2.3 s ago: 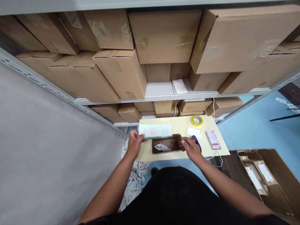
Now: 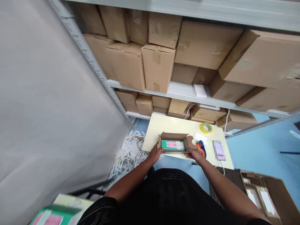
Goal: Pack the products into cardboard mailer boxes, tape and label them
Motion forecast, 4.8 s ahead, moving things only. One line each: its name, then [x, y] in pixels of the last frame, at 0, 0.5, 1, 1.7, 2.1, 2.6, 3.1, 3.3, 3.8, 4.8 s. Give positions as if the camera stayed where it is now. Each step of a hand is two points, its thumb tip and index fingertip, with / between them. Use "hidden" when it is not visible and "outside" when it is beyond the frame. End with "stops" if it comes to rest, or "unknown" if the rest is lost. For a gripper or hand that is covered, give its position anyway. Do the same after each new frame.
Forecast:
small brown cardboard mailer box: [174, 144] [156, 175] outside outside outside outside outside outside [166, 178] [174, 136]
green and pink product box: [172, 145] [154, 177] outside outside outside outside outside outside [164, 179] [174, 137]
wad of crumpled white paper: hidden hidden hidden hidden hidden hidden outside outside [161, 176] [172, 134]
left hand: [163, 147]/[162, 140] [141, 202]/[142, 191] outside outside unknown
right hand: [187, 149]/[187, 147] [170, 168]/[169, 164] outside outside outside unknown

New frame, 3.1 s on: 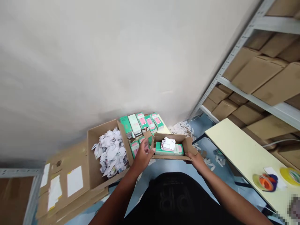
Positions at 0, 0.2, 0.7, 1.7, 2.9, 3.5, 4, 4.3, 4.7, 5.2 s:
small brown cardboard mailer box: [169, 147] [186, 145] [231, 147] [248, 137] [246, 138] [252, 133] [248, 133] stops
green and pink product box: [169, 149] [184, 146] [229, 146] [247, 138] hidden hidden hidden hidden hidden hidden
wad of crumpled white paper: [168, 144] [184, 141] [228, 143] [246, 135] hidden hidden hidden hidden hidden hidden
blue and orange tape dispenser: [266, 182] [266, 182] [266, 182] [266, 182] [257, 173] [262, 144] [250, 138] [250, 139] [250, 139] [255, 143]
left hand: [153, 148]/[149, 138] [173, 146]/[171, 138] [216, 144]/[216, 134] [235, 133]/[239, 131] [240, 133]/[243, 136] [255, 128]/[250, 136] [248, 131]/[246, 134] [247, 130]/[244, 132] [239, 121]/[236, 124] [248, 122]/[241, 125]
right hand: [186, 153]/[185, 155] [201, 154]/[199, 156] [250, 158]/[244, 152] [254, 147]/[258, 148] [265, 174]/[265, 176] [271, 147]/[275, 143] [257, 142]/[263, 138] [258, 144]/[262, 139] [258, 144]/[260, 139] [264, 146]/[267, 141]

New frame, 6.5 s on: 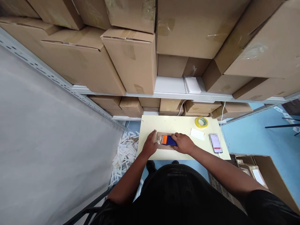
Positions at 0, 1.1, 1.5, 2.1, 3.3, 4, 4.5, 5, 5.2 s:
small brown cardboard mailer box: [168, 141] [172, 139] [172, 139] hidden [171, 137] stops
blue and orange tape dispenser: [169, 140] [200, 142] [193, 144] [193, 147] [193, 144] [193, 146] [197, 141] [199, 146] [197, 160]
left hand: [158, 142]/[157, 132] [167, 148]/[163, 132] [167, 148]/[163, 132] unknown
right hand: [173, 146]/[172, 138] [202, 147]/[201, 140] [193, 147]/[194, 142] [196, 148]/[197, 147] [192, 148]/[190, 145] [194, 147]/[197, 147] [201, 145]/[201, 137] [203, 150]/[201, 141] [200, 159]/[198, 153]

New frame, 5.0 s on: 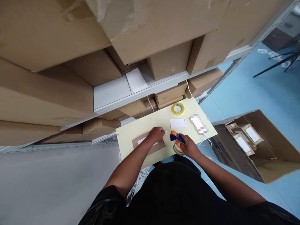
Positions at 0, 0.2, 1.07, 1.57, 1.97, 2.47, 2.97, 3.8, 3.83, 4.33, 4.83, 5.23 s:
small brown cardboard mailer box: [149, 143] [149, 143] [149, 143] [145, 148] [147, 144] [141, 144] [143, 144] [141, 147] [141, 147] [144, 145] [142, 146] [141, 146]
blue and orange tape dispenser: [178, 141] [183, 154] [173, 158] [161, 142] [172, 156] [163, 141] [161, 147] [161, 142] [161, 141] [164, 157] [161, 165] [158, 171]
left hand: [162, 130]/[162, 134] [165, 132]/[164, 132] [147, 142]/[147, 136] [147, 166]/[146, 148] [155, 157]/[148, 143] [148, 155]/[144, 142] [152, 161]/[147, 145] [149, 161]/[145, 146] [148, 160]/[144, 145] [152, 157]/[145, 144] stops
right hand: [182, 144]/[179, 134] [185, 153]/[183, 145] [176, 159]/[173, 151] [163, 143]/[162, 140] [173, 156]/[169, 150] [165, 143]/[163, 138] [163, 150]/[161, 144] [162, 143]/[160, 139] [163, 142]/[160, 138] [167, 159]/[164, 151] unknown

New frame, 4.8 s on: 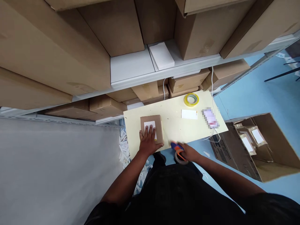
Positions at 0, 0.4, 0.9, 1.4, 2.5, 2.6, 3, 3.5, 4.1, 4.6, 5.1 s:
small brown cardboard mailer box: [151, 131] [151, 131] [151, 133] [152, 137] [151, 136] [149, 131] [150, 130] [150, 130] [150, 122] [151, 115] [152, 117]
blue and orange tape dispenser: [168, 152] [164, 158] [194, 135] [194, 126] [191, 133] stops
left hand: [163, 143]/[155, 127] [162, 143]/[155, 128] [163, 146]/[157, 131] [150, 151]/[141, 143] [136, 143]/[137, 137] [136, 140]/[136, 134] [137, 141]/[137, 135] [134, 139]/[137, 136] [133, 139]/[134, 131] [130, 133]/[131, 123] [132, 134]/[134, 125]

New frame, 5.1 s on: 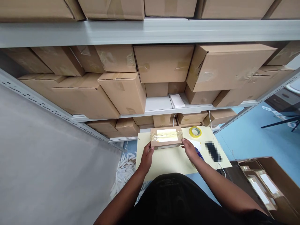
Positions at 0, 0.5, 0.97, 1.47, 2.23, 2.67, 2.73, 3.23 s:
small brown cardboard mailer box: [167, 137] [166, 139] [165, 144] [163, 151] stops
blue and orange tape dispenser: [198, 154] [198, 154] [198, 154] [198, 154] [188, 133] [161, 102] stops
left hand: [152, 147]/[152, 141] [150, 148]/[151, 142] [150, 148]/[149, 147] [153, 154]/[151, 155] [154, 156]/[152, 156] [154, 156]/[152, 156] [154, 156]/[152, 156] [154, 156]/[153, 152]
right hand: [183, 138]/[179, 139] [183, 144]/[179, 143] [181, 147]/[177, 148] [177, 155]/[176, 159] [191, 135]/[192, 136] [161, 101]/[164, 101] [161, 100]/[164, 101] [180, 151]/[177, 155]

